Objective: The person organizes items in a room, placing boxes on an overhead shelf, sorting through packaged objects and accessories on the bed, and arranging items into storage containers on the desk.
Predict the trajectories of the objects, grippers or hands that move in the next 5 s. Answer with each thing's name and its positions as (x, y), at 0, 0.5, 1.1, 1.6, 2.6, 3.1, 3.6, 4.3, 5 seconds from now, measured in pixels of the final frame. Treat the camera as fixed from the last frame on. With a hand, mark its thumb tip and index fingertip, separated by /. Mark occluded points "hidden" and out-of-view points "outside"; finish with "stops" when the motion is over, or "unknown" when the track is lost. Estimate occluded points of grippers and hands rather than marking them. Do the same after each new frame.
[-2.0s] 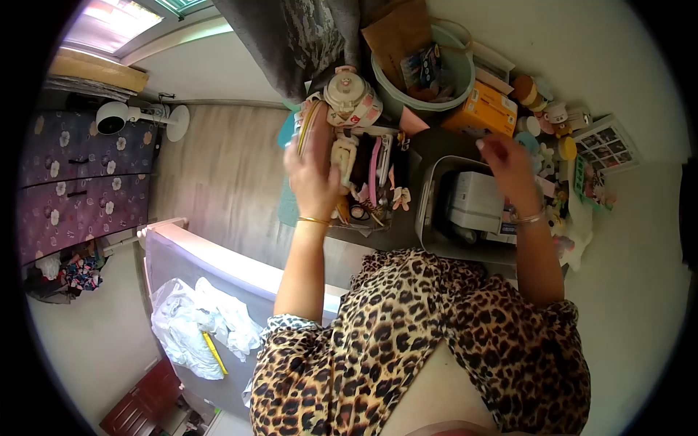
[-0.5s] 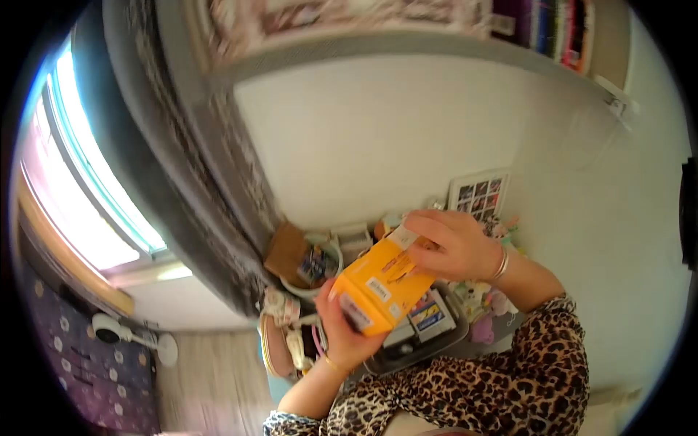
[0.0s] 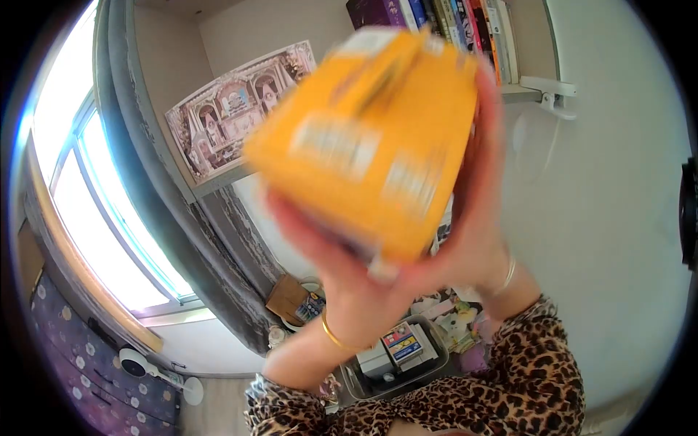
yellow-orange carton: (371, 142) (363, 61) (344, 72) hidden hidden hidden hidden hidden hidden
white box with black bird print: (346, 290) (346, 290) (346, 290) (346, 290) (346, 290) (352, 291) (353, 288) (373, 337) (380, 327)
left hand: (431, 251)/(318, 189) (367, 205)/(286, 157) (307, 266)/(253, 240) (285, 315)/(262, 298) (321, 362)/(315, 353) (320, 367)/(314, 359) (327, 357)/(317, 347) (340, 326)/(338, 313) (368, 340)/(348, 314)
right hand: (376, 250)/(469, 67) (352, 54)/(390, 9) (361, 87)/(338, 37) (400, 154)/(403, 125) (374, 280)/(378, 259) (359, 297)/(362, 294) (361, 272)/(366, 269) (388, 319)/(379, 305) (391, 304)/(388, 299)

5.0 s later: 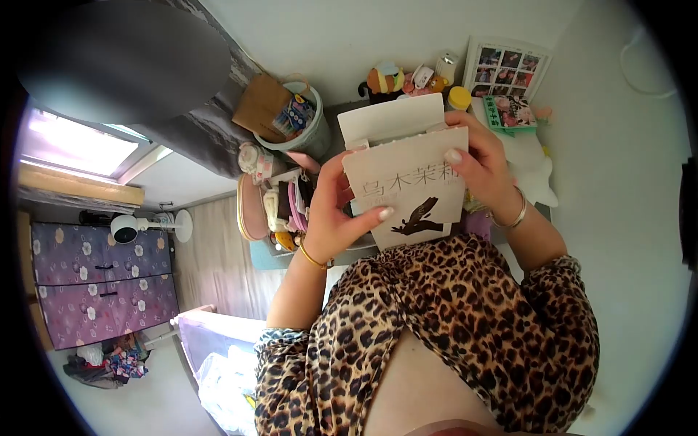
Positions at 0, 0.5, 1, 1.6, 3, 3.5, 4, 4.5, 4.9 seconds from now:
white box with black bird print: (409, 187) (417, 223) (427, 347) outside (237, 355) (203, 324) hidden hidden hidden
patterned gift bag with blue handles: hidden hidden hidden (349, 407) (349, 407) (349, 407) (352, 423) (357, 411) (363, 425)
translucent plastic bag: hidden hidden hidden hidden hidden hidden (344, 435) (345, 428) outside
left hand: (387, 211)/(353, 154) (384, 197)/(385, 188) (417, 345)/(415, 324) outside (228, 373)/(229, 372) (241, 347)/(241, 344) (369, 431)/outside (355, 416)/(353, 423) outside
right hand: (446, 156)/(437, 142) (439, 176)/(429, 156) (455, 301)/(446, 306) (490, 393)/(481, 392) (439, 339)/(436, 340) (386, 332)/(386, 332) (361, 360)/(359, 357) (365, 388)/(364, 380) (368, 395)/(367, 388)

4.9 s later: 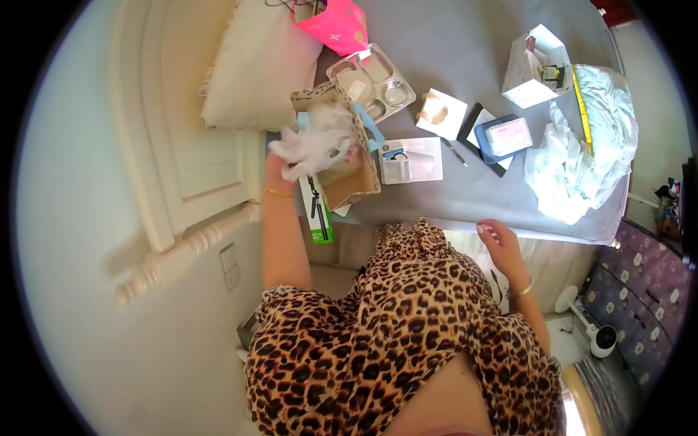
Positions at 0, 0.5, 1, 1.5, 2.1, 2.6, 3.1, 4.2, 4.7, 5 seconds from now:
patterned gift bag with blue handles: (338, 147) (369, 112) (529, 163) (506, 154) (495, 145) (476, 127) (444, 210) (340, 180) (301, 177) (319, 145)
translucent plastic bag: (318, 140) (364, 182) (518, 215) (492, 232) (497, 222) (505, 221) (464, 230) (365, 193) (290, 143) (311, 111)
left hand: (284, 142)/(293, 135) (338, 141)/(338, 135) (404, 228)/(422, 186) (389, 271)/(428, 175) (353, 254)/(374, 117) (354, 213)/(372, 105) (468, 259)/(473, 237) (366, 211)/(358, 200) (304, 153)/(293, 154) (330, 120)/(312, 116)
right hand: (482, 229)/(480, 225) (437, 188)/(447, 158) (602, 261)/(600, 231) (584, 243)/(581, 228) (583, 253)/(581, 232) (571, 243)/(566, 223) (471, 266)/(465, 251) (448, 169)/(440, 154) (495, 207)/(488, 206) (494, 186)/(488, 186)

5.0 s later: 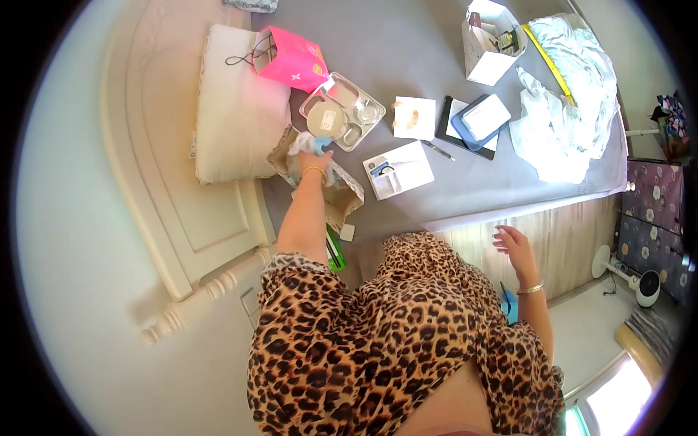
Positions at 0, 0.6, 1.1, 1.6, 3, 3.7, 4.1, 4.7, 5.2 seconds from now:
black tray holding small boxes: hidden hidden (567, 320) (567, 320) (598, 334) (600, 345) (605, 324) (585, 328) (576, 321)
white card with colorful hair clips: hidden hidden hidden (537, 388) (537, 388) (537, 388) (537, 388) (554, 389) (563, 403)
left hand: (327, 157)/(307, 153) (307, 159)/(296, 167) (354, 145)/(341, 136) (586, 299)/(596, 287) (603, 301)/(616, 300) (599, 301)/(604, 298) (609, 302)/(609, 299) (588, 300)/(597, 297) (580, 291)/(587, 293)
right hand: (504, 234)/(498, 230) (506, 247)/(503, 242) (517, 234)/(515, 226) (563, 363)/(556, 365) (578, 378)/(580, 378) (586, 386)/(597, 384) (569, 383)/(568, 380) (551, 401)/(553, 396) (574, 417)/(571, 411)

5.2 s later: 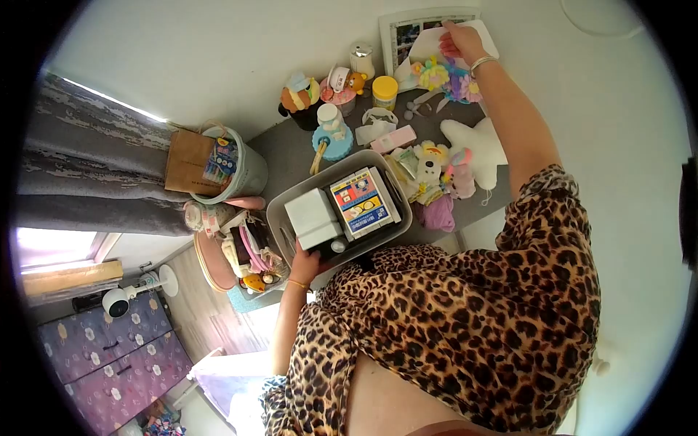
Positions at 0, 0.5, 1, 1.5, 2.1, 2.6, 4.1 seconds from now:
black tray holding small boxes: (340, 215) (329, 236) stops
white card with colorful hair clips: (445, 63) (445, 66) (440, 106) (428, 131) hidden hidden hidden
flat brown paper bag: (190, 161) (190, 161) (190, 161) (190, 161) (202, 188) (224, 176) (330, 351)
left hand: (313, 252)/(307, 230) (284, 276)/(277, 257) (290, 281)/(281, 264) (272, 289)/(265, 273) (246, 297)/(242, 285) (214, 279)/(207, 268) (328, 362)/(330, 355)
right hand: (445, 23)/(443, 40) (430, 79)/(426, 43) (417, 115)/(419, 86) (438, 113)/(440, 73) (186, 193)/(166, 191) (205, 183)/(198, 187) (237, 186)/(248, 188)

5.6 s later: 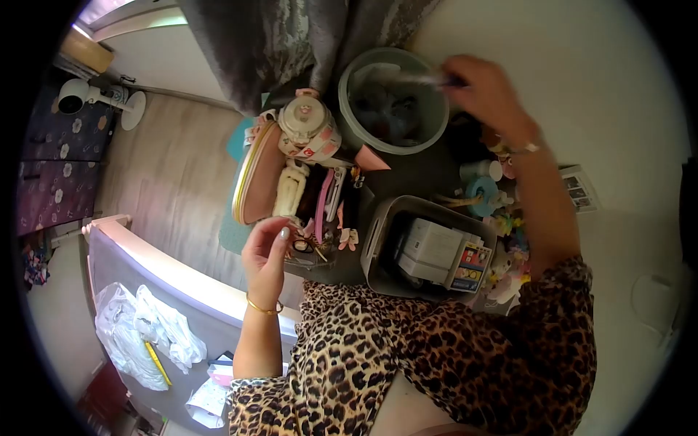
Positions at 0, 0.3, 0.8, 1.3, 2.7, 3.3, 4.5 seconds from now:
pack of colored markers: (420, 78) (463, 170) (393, 248) (397, 243) (382, 302) (392, 288) (365, 272)
clear packet with brown item: hidden hidden hidden (423, 83) hidden (310, 233) (310, 233)
left hand: (287, 232)/(288, 220) (375, 235)/(348, 171) (374, 262)/(365, 221) (379, 260)/(358, 192) (361, 319)/(372, 297) (371, 298)/(382, 279) (356, 279)/(364, 258)
right hand: (445, 92)/(448, 76) (480, 189)/(489, 167) (420, 118)/(411, 108) (440, 72)/(441, 79) (301, 264)/(302, 259) (388, 112)/(383, 107) (555, 176)/(554, 168)

